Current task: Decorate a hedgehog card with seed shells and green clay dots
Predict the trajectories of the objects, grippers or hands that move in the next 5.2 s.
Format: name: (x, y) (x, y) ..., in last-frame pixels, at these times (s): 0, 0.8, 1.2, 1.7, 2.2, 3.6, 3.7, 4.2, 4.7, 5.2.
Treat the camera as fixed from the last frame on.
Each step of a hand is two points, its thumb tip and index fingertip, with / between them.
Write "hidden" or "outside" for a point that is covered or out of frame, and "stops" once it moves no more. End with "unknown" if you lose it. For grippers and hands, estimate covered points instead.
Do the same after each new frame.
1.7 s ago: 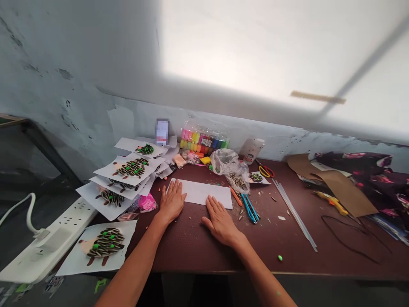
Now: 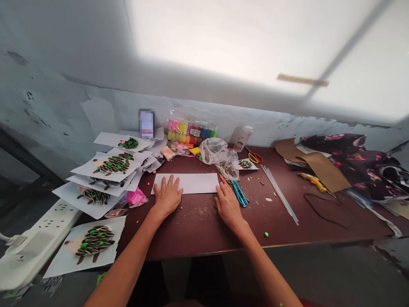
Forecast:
folded white paper: (186, 183) (185, 185) (181, 186) (174, 179) stops
blue utility knife: (238, 194) (238, 194) (238, 194) (236, 188) (236, 189) (217, 162) (220, 163) (212, 166) (214, 170) (215, 173)
clear plastic bag of seed shells: (219, 156) (219, 156) (219, 156) (219, 156) (219, 156) (222, 154) (224, 155) (223, 151) (226, 154) (228, 157)
left hand: (180, 188)/(178, 178) (175, 177)/(177, 176) (170, 178)/(172, 179) (187, 173)/(189, 168) (186, 180)/(191, 174) (193, 180)/(197, 173) stops
right hand: (216, 197)/(215, 187) (213, 185)/(209, 186) (215, 184)/(211, 183) (236, 187)/(237, 186) (237, 189)/(234, 188) (214, 159)/(212, 154) (217, 159)/(214, 154) (210, 161)/(206, 156) unknown

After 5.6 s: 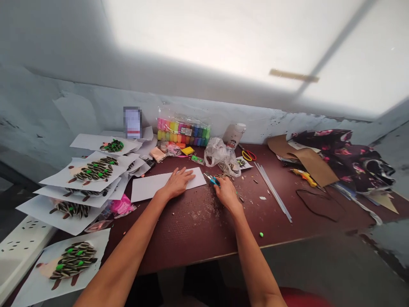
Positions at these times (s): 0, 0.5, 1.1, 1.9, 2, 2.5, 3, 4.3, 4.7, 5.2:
folded white paper: (168, 184) (169, 185) (169, 185) (169, 186) (170, 184) (168, 174) stops
blue utility knife: (215, 182) (218, 187) (219, 187) (219, 187) (219, 187) (218, 188) (216, 189) stops
left hand: (187, 180)/(196, 177) (195, 182)/(198, 175) (195, 184)/(200, 177) (180, 172)/(186, 169) (181, 171)/(189, 168) (185, 169)/(192, 166) (194, 179)/(197, 173) stops
right hand: (216, 185)/(214, 177) (220, 190)/(217, 178) (220, 190)/(218, 180) (220, 191)/(219, 185) (220, 191)/(220, 185) (220, 193)/(219, 185) (219, 193)/(217, 185) (219, 194)/(215, 186) (218, 195)/(214, 189) (216, 195)/(213, 190)

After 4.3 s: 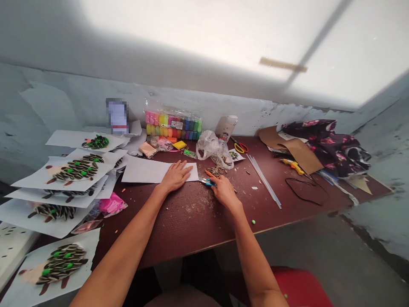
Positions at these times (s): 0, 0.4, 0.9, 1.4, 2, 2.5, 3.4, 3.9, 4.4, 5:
blue utility knife: (209, 183) (208, 183) (207, 184) (205, 183) (204, 184) (202, 185) (201, 183) stops
right hand: (212, 186)/(209, 179) (212, 187)/(208, 181) (210, 187)/(207, 182) (209, 186)/(205, 181) (208, 187)/(204, 182) (205, 188)/(202, 184) (205, 187)/(202, 181) (206, 187)/(202, 180) (204, 187)/(201, 181) (202, 188)/(200, 182)

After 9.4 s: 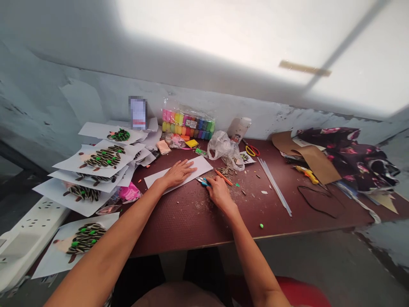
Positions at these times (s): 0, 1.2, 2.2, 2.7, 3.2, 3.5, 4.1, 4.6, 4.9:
blue utility knife: (204, 182) (198, 186) (203, 186) (217, 179) (219, 177) (219, 177) (202, 182) stops
right hand: (208, 186)/(205, 180) (201, 190)/(198, 184) (207, 191)/(204, 184) (219, 184)/(220, 179) (221, 182)/(222, 179) (220, 181)/(221, 177) (206, 186)/(204, 180) stops

